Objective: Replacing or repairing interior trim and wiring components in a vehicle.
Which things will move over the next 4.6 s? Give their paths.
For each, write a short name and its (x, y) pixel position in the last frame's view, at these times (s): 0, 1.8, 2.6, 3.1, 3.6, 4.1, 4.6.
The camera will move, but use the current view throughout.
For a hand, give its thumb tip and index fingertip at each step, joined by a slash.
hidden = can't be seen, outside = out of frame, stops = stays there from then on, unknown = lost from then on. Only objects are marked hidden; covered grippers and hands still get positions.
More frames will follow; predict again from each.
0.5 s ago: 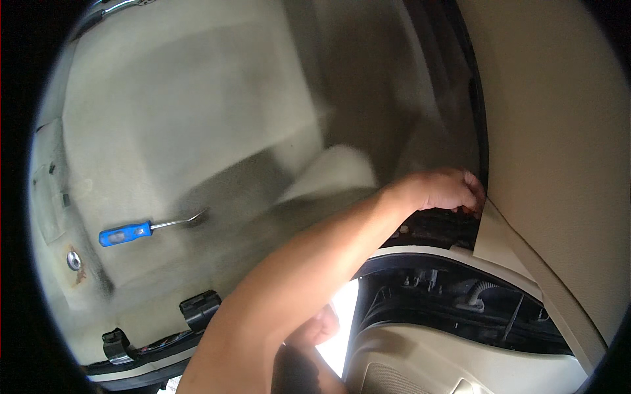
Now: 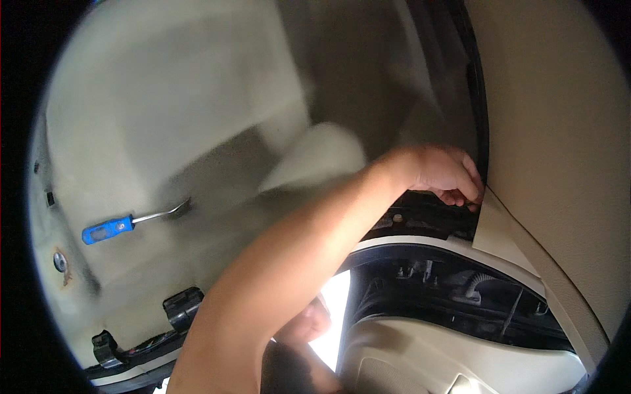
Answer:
left hand: (479, 203)/(478, 206) (458, 231)/(457, 224) (430, 220)/(431, 209) (428, 216)/(426, 209) (425, 210)/(421, 204) (413, 186)/(410, 186) (404, 182)/(402, 184)

